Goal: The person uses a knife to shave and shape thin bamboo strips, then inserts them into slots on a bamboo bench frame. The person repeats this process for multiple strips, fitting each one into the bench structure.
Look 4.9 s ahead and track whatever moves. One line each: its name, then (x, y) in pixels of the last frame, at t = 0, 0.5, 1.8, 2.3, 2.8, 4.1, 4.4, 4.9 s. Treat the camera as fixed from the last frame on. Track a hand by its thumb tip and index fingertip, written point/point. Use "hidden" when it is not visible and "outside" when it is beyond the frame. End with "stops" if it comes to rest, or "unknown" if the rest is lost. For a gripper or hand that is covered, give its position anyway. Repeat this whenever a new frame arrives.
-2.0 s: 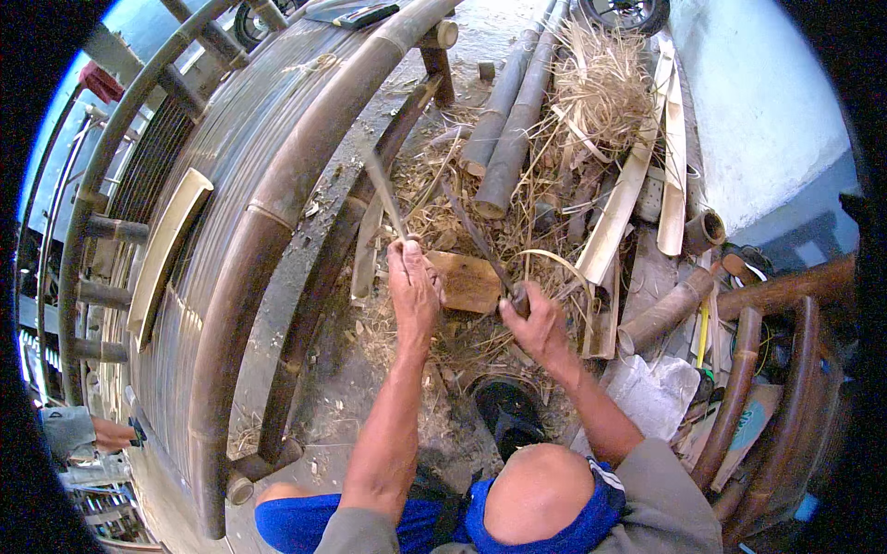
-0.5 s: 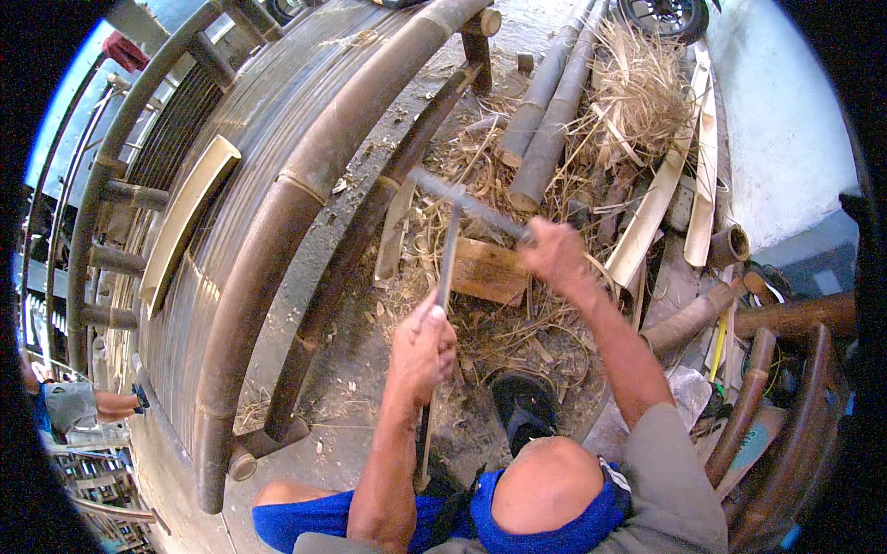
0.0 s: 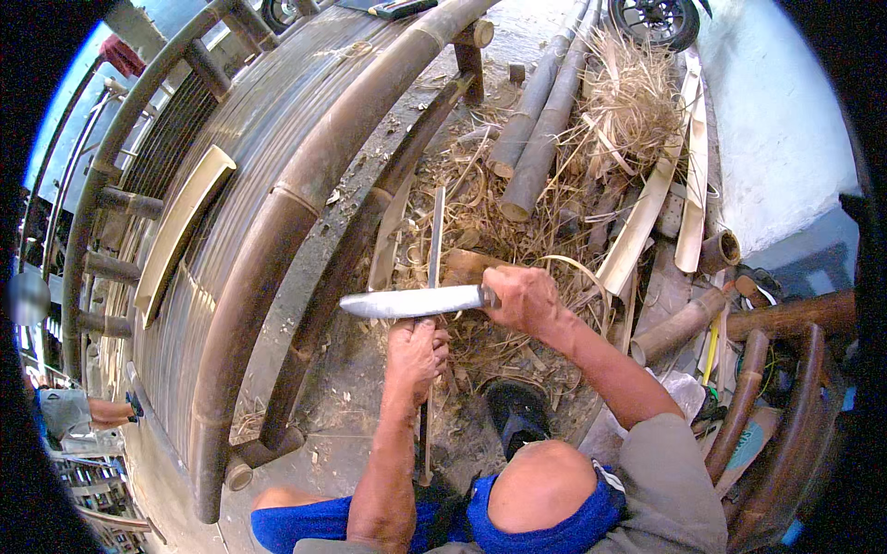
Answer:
large knife with wooden handle: (432, 301) (473, 294) (483, 270) (378, 296) (375, 299) (344, 282) (351, 264) (366, 257)
thin bamboo strip: (431, 319) (410, 307) (367, 279) (391, 320) (397, 322) (390, 315) (380, 300) (384, 298)
left hand: (432, 315)/(435, 304) (413, 304)/(411, 293) (360, 262)/(358, 248) (389, 301)/(377, 290) (396, 306)/(387, 286) (387, 296)/(380, 279) (385, 294)/(378, 277) (343, 296)/(341, 281)
right hand: (491, 293)/(505, 281) (497, 326)/(515, 321) (492, 327)/(482, 298) (403, 321)/(393, 330) (399, 317)/(407, 350) (372, 312)/(365, 278) (378, 307)/(373, 275) (389, 291)/(387, 260)

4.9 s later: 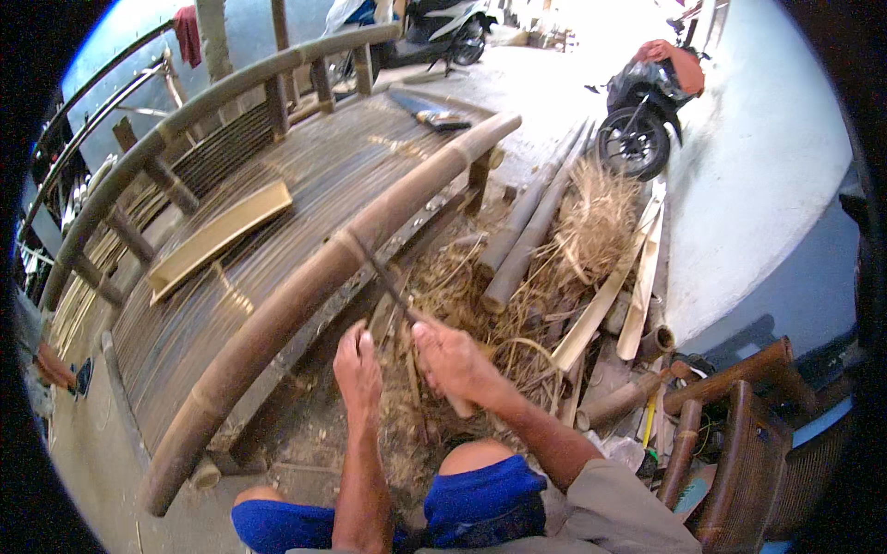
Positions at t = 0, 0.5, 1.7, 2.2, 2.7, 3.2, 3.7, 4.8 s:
large knife with wooden handle: (402, 305) (398, 304) (435, 372) (407, 352) (451, 350) (444, 332) (449, 342) (432, 340)
thin bamboo strip: (395, 343) (403, 344) (370, 344) (401, 333) (439, 329) (444, 329) (449, 326) (437, 322)
left hand: (365, 334)/(362, 324) (396, 300)/(389, 306) (348, 326)/(355, 344) (367, 324)/(380, 338) (412, 322)/(416, 341) (426, 319)/(427, 339) (429, 316)/(427, 336) (403, 302)/(408, 313)
right hand: (418, 329)/(412, 312) (415, 330)/(412, 311) (444, 402)/(451, 388) (432, 403)/(436, 377) (464, 401)/(471, 375) (463, 378)/(465, 371) (459, 372)/(463, 369) (442, 367)/(448, 368)

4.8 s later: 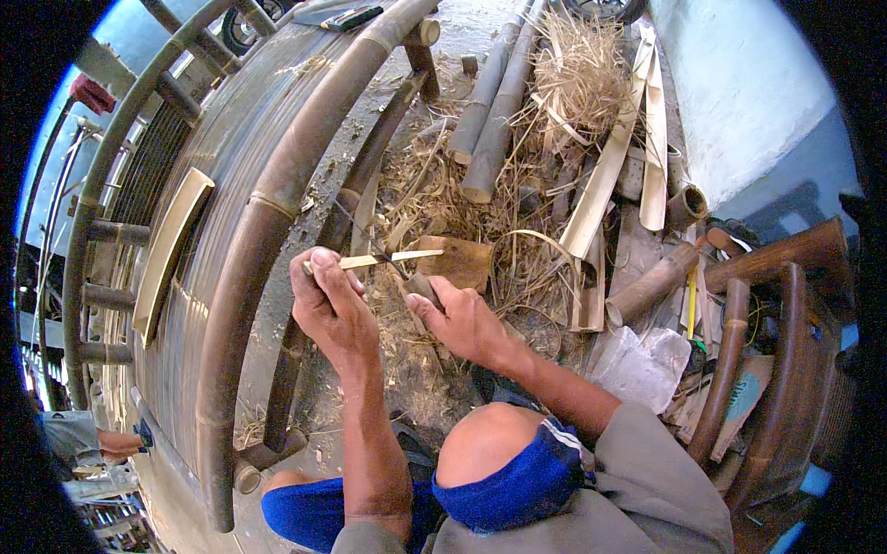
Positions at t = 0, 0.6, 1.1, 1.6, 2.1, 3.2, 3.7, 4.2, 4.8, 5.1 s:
large knife with wooden handle: (396, 269) (382, 276) (390, 271) (410, 267) (376, 278) (443, 263) (432, 268) (405, 281) (437, 277) (438, 256)
left hand: (316, 252)/(334, 260) (295, 256)/(316, 265) (286, 258)/(308, 269) (283, 258)/(303, 269) (278, 259)/(300, 271) (277, 260)/(298, 271) (271, 270)/(294, 281) (271, 269)/(293, 278) (279, 267)/(297, 278) (286, 266)/(308, 275)
right hand: (414, 300)/(428, 295) (407, 303)/(420, 298) (404, 298)/(416, 288) (419, 289)/(436, 291) (418, 293)/(428, 287) (445, 283)/(458, 280) (436, 297)/(451, 293) (442, 294)/(460, 291) (456, 297)/(474, 299) (455, 292)/(469, 289)

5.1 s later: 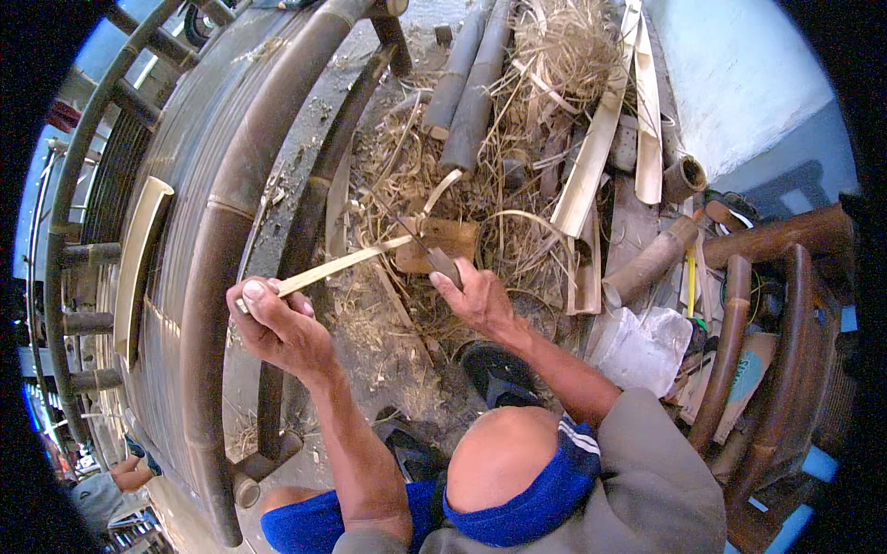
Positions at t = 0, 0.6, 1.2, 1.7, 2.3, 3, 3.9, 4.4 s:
large knife with wooden handle: (419, 242) (431, 267) (337, 274) (444, 251) (376, 273) (429, 259) (417, 207) (397, 172)
thin bamboo strip: (333, 267) (336, 265) (348, 257) (337, 265) (361, 249) (330, 255) (372, 239) (382, 273)
left hand: (244, 282)/(270, 287) (248, 280)/(275, 283) (228, 279)/(275, 295) (213, 294)/(263, 301) (245, 272)/(287, 271) (218, 271)/(262, 279) (366, 238)/(370, 228) (382, 285)/(391, 287)
right hand: (439, 281)/(454, 275) (445, 298)/(458, 287) (400, 316)/(418, 304) (434, 281)/(446, 277) (411, 309)/(422, 296) (431, 276)/(450, 275) (462, 249)/(480, 240) (463, 191)/(476, 179)

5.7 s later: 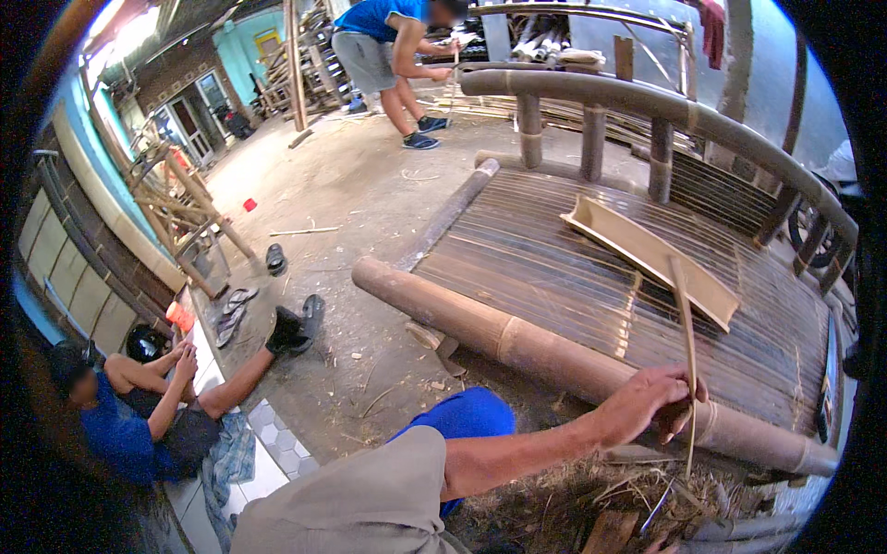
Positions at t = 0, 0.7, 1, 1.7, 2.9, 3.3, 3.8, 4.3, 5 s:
thin bamboo strip: (690, 367) (723, 217) (731, 204) (746, 205) (716, 166) (734, 158) (698, 178) (761, 358) (624, 484)
left hand: (687, 381)/(701, 395) (687, 248)/(693, 233) (703, 215)/(707, 207) (719, 215)/(723, 211) (729, 172)/(732, 173) (744, 169)/(742, 169) (628, 177)/(642, 166) (689, 355)/(706, 343) (596, 520)/(605, 512)
right hand: (670, 531)/(682, 531) (744, 382)/(767, 384) (743, 388)/(765, 389) (742, 391)/(765, 392) (737, 399)/(764, 397) (738, 399)/(764, 398) (737, 390)/(762, 390) (759, 381)/(775, 382) (646, 550)/(643, 540)

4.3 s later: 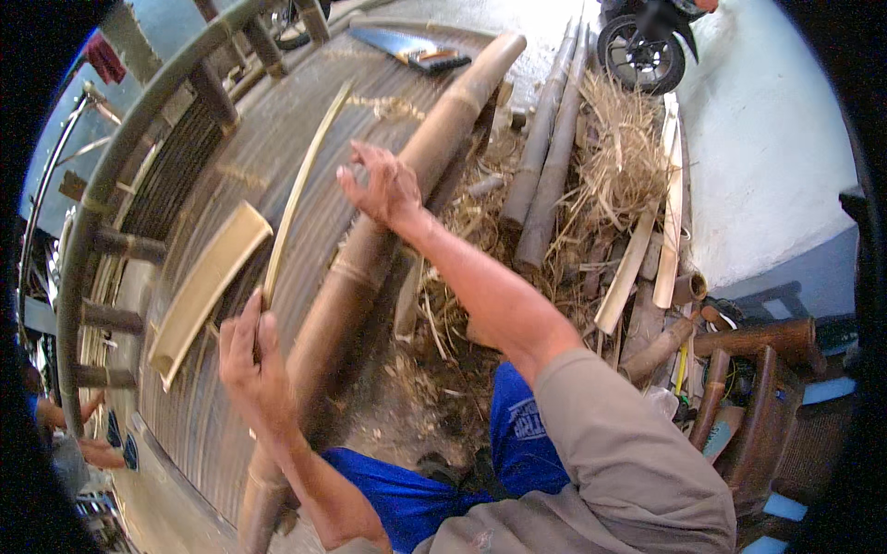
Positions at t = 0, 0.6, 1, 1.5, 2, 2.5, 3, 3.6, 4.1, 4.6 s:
large knife with wooden handle: (481, 280) (481, 280) (481, 280) (507, 301) (524, 331) (500, 323) (492, 314) (504, 319) (479, 313) (494, 304)
thin bamboo strip: (292, 201) (436, 323) (427, 369) (438, 348) (446, 335) (433, 317) (428, 316) (432, 311) (429, 314) (429, 305)
left hand: (265, 321)/(255, 295) (461, 382)/(454, 372) (406, 363)/(424, 360) (446, 324)/(458, 333) (463, 309)/(468, 324) (455, 296)/(460, 312) stops
right hand: (343, 172)/(356, 143) (523, 284)/(510, 289) (501, 318)/(497, 326) (528, 326)/(542, 312) (532, 360)/(533, 359) (510, 342)/(520, 330) (509, 344)/(519, 339) (507, 341)/(519, 338) (509, 343)/(518, 339) (509, 334)/(520, 305)

